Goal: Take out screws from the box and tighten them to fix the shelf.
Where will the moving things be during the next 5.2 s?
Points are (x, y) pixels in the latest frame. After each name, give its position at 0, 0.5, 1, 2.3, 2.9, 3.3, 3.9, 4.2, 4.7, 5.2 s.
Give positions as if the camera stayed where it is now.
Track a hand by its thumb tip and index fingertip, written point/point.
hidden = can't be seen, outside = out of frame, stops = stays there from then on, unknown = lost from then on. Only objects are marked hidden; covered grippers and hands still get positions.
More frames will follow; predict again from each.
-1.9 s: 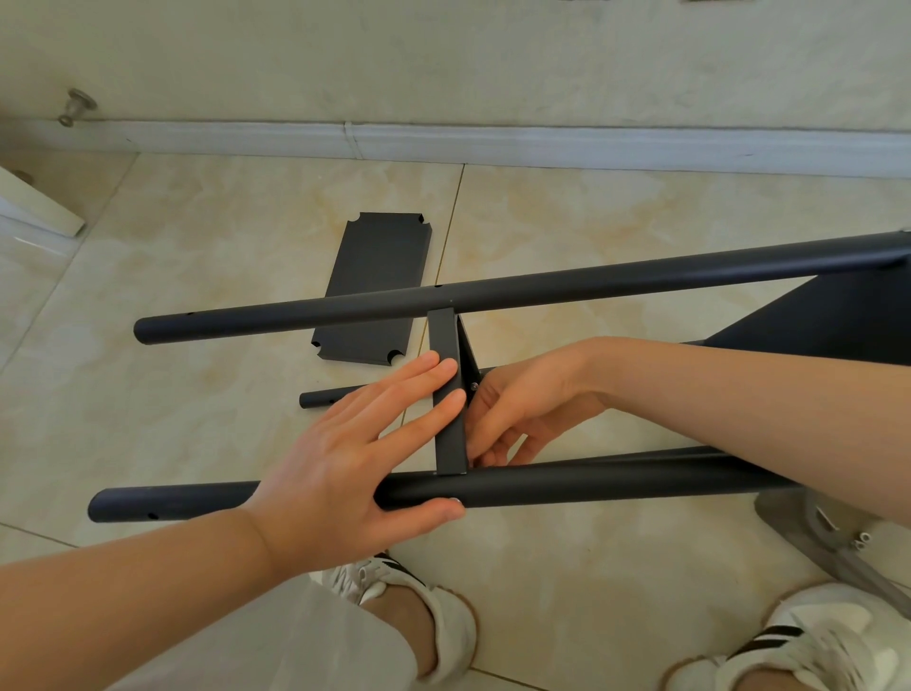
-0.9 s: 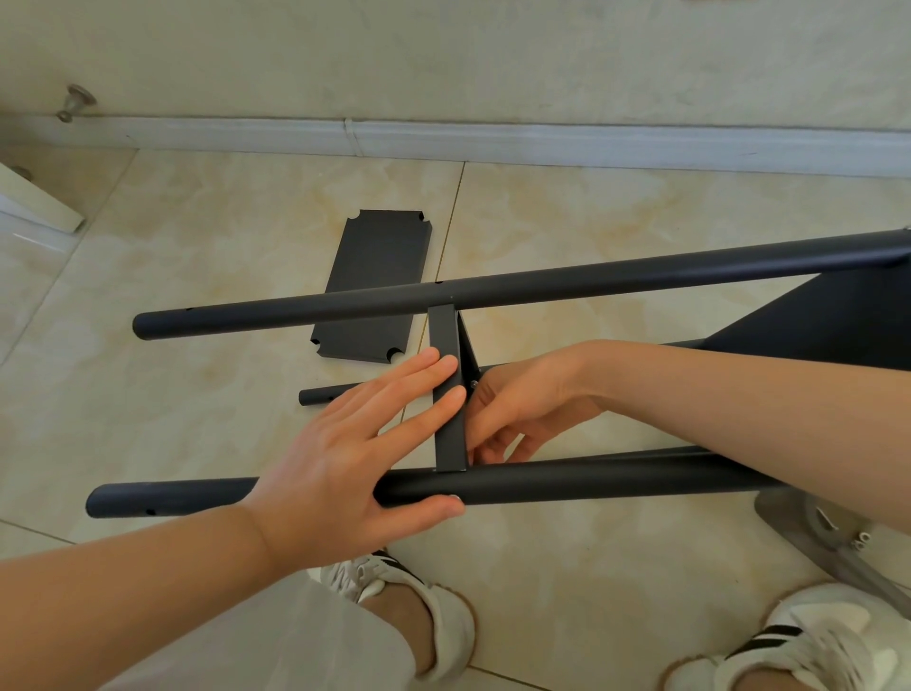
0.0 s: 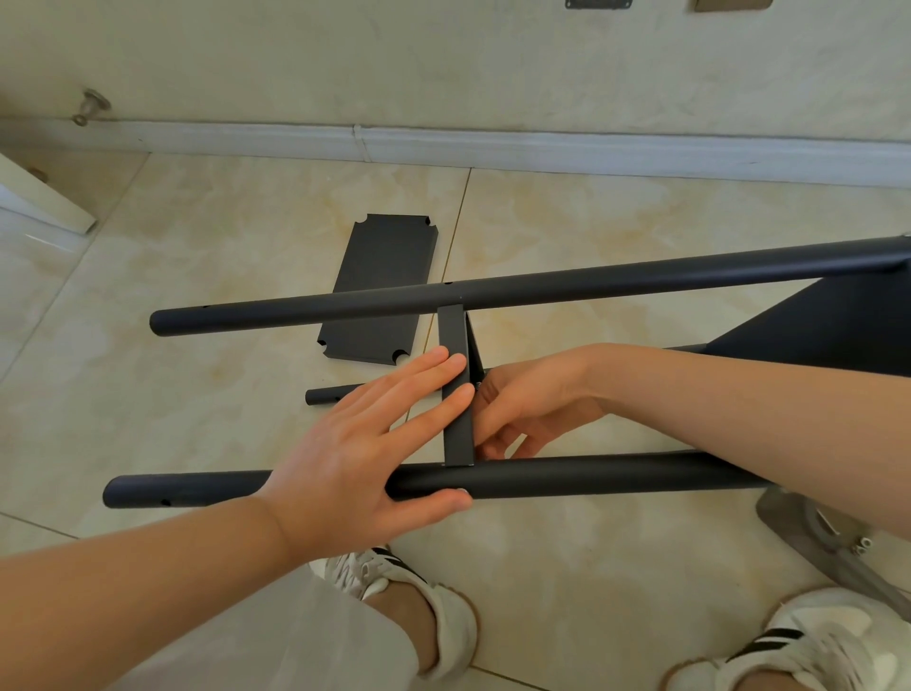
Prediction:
black four-legged shelf frame: (471, 366) (473, 371) (468, 396) (463, 401) (462, 387) (436, 339) (326, 232) (386, 194) (540, 191) (625, 166)
left hand: (470, 489)/(469, 384) (469, 486)/(468, 383) (468, 486)/(462, 388) (370, 440)/(361, 429) (381, 415)/(368, 401) (333, 315)/(323, 302) (195, 36)/outside (261, 12)/outside (460, 35)/outside (518, 15)/outside
right hand: (462, 449)/(462, 467) (462, 447)/(461, 465) (491, 454)/(518, 489) (534, 456)/(512, 450) (533, 429)/(514, 430) (516, 355)/(493, 354) (437, 276)/(418, 249) outside (817, 36)/outside outside

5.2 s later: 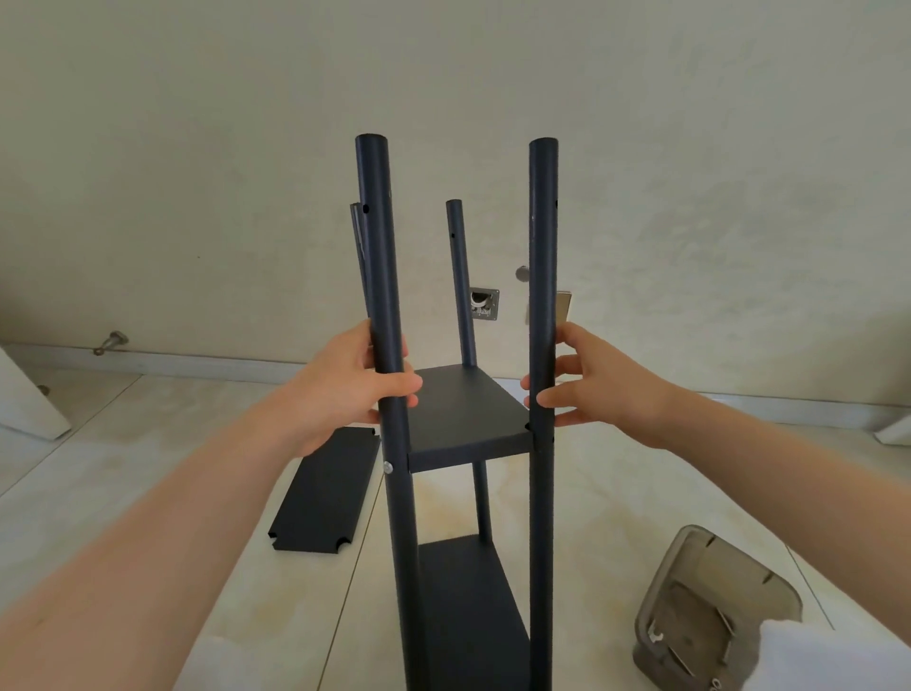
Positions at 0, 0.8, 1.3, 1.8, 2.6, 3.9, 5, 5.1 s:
translucent gray plastic box: (712, 610) (712, 610) (712, 610) (712, 610) (712, 610) (725, 625) (578, 629) (581, 638)
left hand: (421, 379)/(410, 354) (427, 415)/(407, 384) (411, 449)/(396, 433) (433, 494)/(419, 478) (524, 516)/(499, 449) (523, 516)/(493, 467) stops
right hand: (538, 399)/(528, 349) (539, 431)/(536, 390) (533, 459)/(523, 448) (530, 454)/(521, 443) (522, 457)/(512, 448) (626, 615)/(652, 630) (516, 681)/(533, 677) (534, 649)/(549, 674)

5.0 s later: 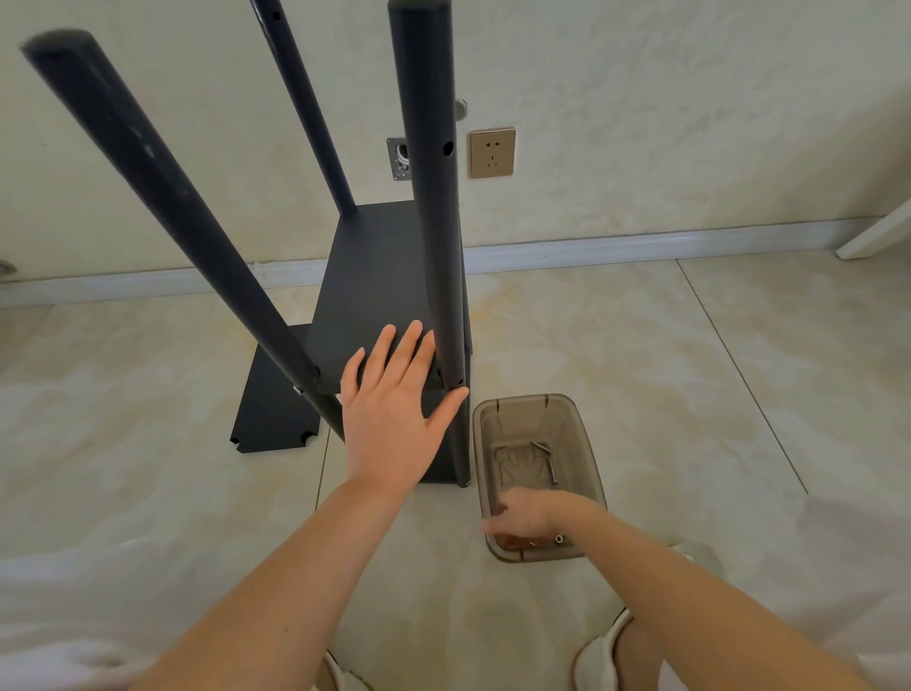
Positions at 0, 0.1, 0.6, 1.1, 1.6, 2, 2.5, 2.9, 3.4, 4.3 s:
long silver screw: hidden hidden hidden hidden hidden (476, 348) (473, 392) (467, 394) (465, 389) hidden
left hand: (458, 380)/(426, 340) (458, 380)/(425, 341) (456, 382)/(425, 344) (456, 381)/(425, 347) (457, 380)/(425, 343) (460, 379)/(426, 338) (459, 385)/(428, 335) (460, 391)/(430, 337) (444, 397)/(423, 337) (434, 367)/(442, 373)
right hand: (480, 526)/(499, 518) (496, 497)/(513, 514) (549, 510)/(540, 514) (547, 506)/(538, 506) (538, 439)/(536, 441) (478, 353)/(485, 355) (479, 401)/(482, 396) (470, 397)/(472, 393) (465, 390)/(468, 382) (456, 387)/(466, 390)

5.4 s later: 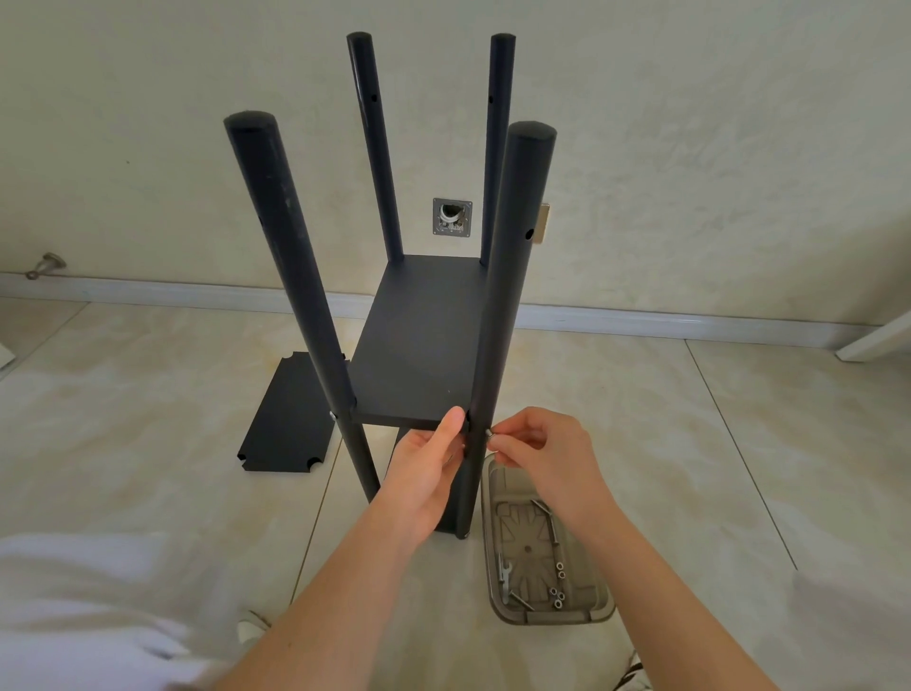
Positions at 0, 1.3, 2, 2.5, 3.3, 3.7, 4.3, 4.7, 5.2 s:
left hand: (459, 410)/(476, 414) (461, 405)/(467, 412) (465, 408)/(477, 407) (471, 431)/(454, 442) (500, 429)/(477, 396) (500, 426)/(480, 394) (490, 423)/(466, 386) (487, 424)/(463, 393) (488, 421)/(463, 395)
right hand: (492, 435)/(492, 432) (498, 438)/(496, 436) (493, 424)/(487, 390) (488, 431)/(475, 398) (486, 380)/(471, 389) (483, 377)/(468, 387) (485, 382)/(479, 392) (531, 517)/(529, 523) (554, 579)/(548, 572)

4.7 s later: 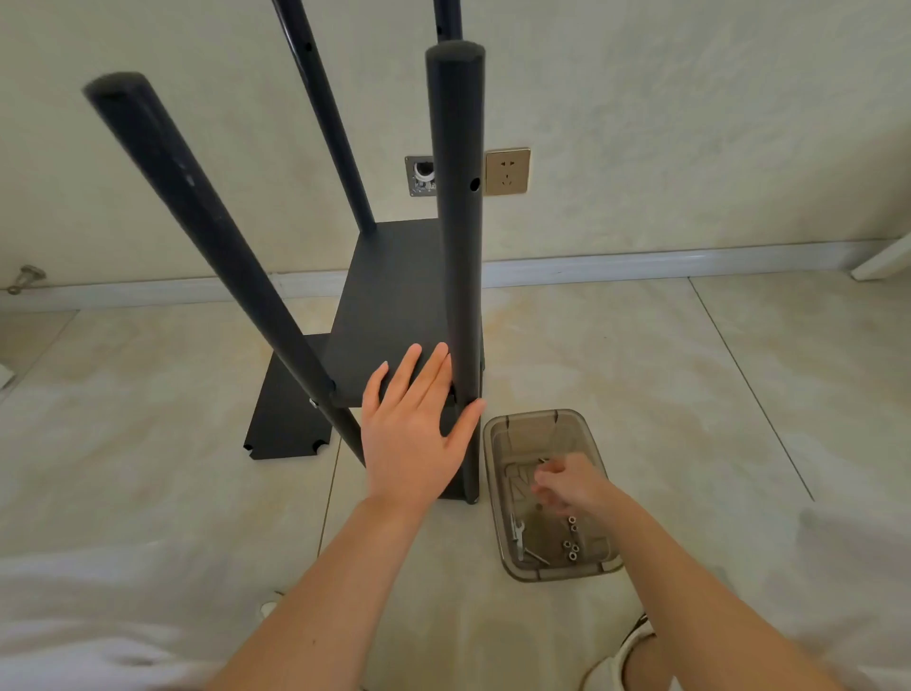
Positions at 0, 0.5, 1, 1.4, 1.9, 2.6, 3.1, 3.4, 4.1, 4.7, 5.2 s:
black four-legged shelf frame: (397, 311) (401, 307) (403, 305) (401, 307) (406, 310) (403, 309) (396, 311) (376, 321) (329, 363) (338, 392) (341, 418)
translucent gray plastic box: (551, 496) (551, 496) (572, 501) (607, 490) (629, 484) stops
small silver nut: hidden hidden hidden hidden (603, 454) (486, 394) (486, 398) (468, 405) (419, 424) (411, 442) (392, 464)
left hand: (474, 393)/(449, 364) (475, 391)/(449, 366) (477, 390)/(451, 365) (475, 392)/(450, 368) (475, 392)/(450, 370) (479, 388)/(451, 357) (476, 392)/(455, 360) (456, 391)/(433, 364) (364, 447)/(349, 409) (349, 469)/(345, 457) (339, 496)/(340, 492)
right hand: (536, 477)/(534, 483) (566, 534)/(560, 527) (588, 539)/(579, 534) (605, 528)/(603, 532) (603, 450)/(603, 451) (479, 385)/(472, 388) (465, 395)/(463, 392) (459, 382)/(456, 389) (416, 418)/(413, 422) (408, 442)/(405, 443) (387, 463)/(388, 465)

